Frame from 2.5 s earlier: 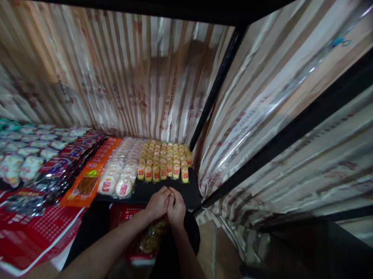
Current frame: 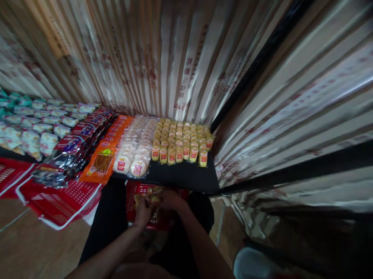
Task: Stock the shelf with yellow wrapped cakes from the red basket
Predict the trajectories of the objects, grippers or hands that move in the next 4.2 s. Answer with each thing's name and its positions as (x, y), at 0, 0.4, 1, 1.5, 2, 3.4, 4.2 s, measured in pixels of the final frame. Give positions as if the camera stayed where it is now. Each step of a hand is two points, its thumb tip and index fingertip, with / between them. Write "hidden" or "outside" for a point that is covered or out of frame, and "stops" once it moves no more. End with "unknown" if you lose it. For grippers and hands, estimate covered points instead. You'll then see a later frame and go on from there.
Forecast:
yellow wrapped cake: (156, 199) (172, 191) (188, 173) (198, 165) (212, 149) (208, 145) (209, 144)
left hand: (151, 204)/(151, 202) (170, 197)/(167, 193) (193, 180)/(187, 182) (203, 160)/(203, 157) (221, 146)/(220, 141) (214, 145)/(215, 144) (213, 146)/(213, 142)
right hand: (159, 207)/(156, 204) (175, 192)/(169, 182) (194, 173)/(197, 162) (207, 165)/(208, 155) (221, 159)/(225, 149) (213, 156)/(215, 149) (217, 153)/(217, 148)

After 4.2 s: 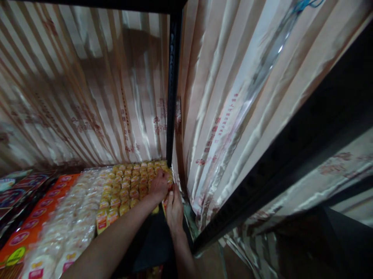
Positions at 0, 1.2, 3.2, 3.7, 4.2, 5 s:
right hand: (172, 192)/(173, 184) (174, 172)/(170, 168) unknown

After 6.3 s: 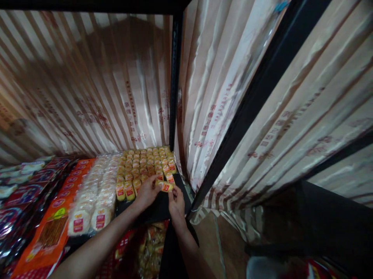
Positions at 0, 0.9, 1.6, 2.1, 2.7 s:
yellow wrapped cake: (166, 187) (176, 167) stops
left hand: (160, 186)/(160, 178) (174, 166)/(179, 162) (174, 167)/(176, 162) (173, 168)/(175, 165) (173, 174)/(176, 174)

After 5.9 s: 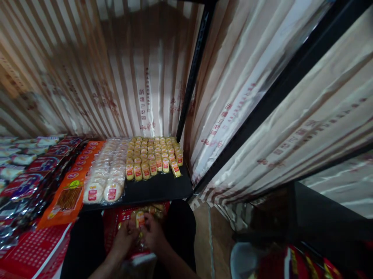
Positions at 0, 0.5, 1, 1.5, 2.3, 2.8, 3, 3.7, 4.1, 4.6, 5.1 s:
yellow wrapped cake: (140, 221) (160, 190) (176, 170) (183, 161) (181, 162) stops
left hand: (141, 226)/(135, 226) (159, 196)/(156, 185) (173, 173)/(174, 170) (182, 161)/(180, 157) (180, 161)/(178, 158) (178, 161)/(177, 158) (178, 161)/(178, 157) (174, 178)/(178, 177) (159, 200)/(165, 202) (168, 181)/(170, 178) (172, 175)/(174, 171)
right hand: (139, 226)/(140, 216) (164, 201)/(163, 186) (178, 182)/(181, 169) (183, 172)/(187, 161) (180, 173)/(185, 163) (180, 173)/(183, 163) (180, 173)/(184, 163) (178, 179)/(181, 170) (162, 201)/(161, 190) (175, 177)/(179, 170) (175, 175)/(176, 171)

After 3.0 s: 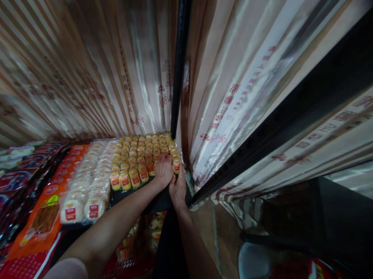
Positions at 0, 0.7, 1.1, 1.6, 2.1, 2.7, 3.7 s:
left hand: (172, 164)/(172, 158) (167, 187)/(172, 184) (149, 216)/(156, 216) (159, 191)/(163, 185) (165, 182)/(167, 176) (169, 181)/(173, 176) (169, 179)/(172, 175)
right hand: (175, 177)/(179, 165) (171, 187)/(176, 175) (152, 216)/(151, 202) (168, 184)/(173, 175) (169, 181)/(170, 175) (173, 179)/(170, 174) (177, 177)/(179, 164)

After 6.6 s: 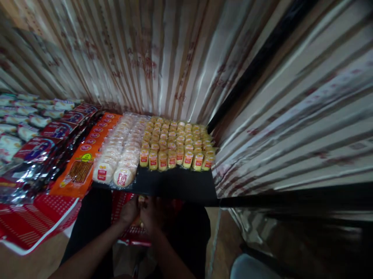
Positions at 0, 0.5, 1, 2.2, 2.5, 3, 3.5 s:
yellow wrapped cake: (141, 206) (150, 229) (180, 192) (186, 168) (180, 164) stops
left hand: (140, 203)/(139, 201) (155, 221)/(150, 219) (183, 198)/(179, 187) (180, 175)/(180, 166) (175, 172)/(175, 164) (175, 172)/(177, 164) (177, 174)/(181, 166)

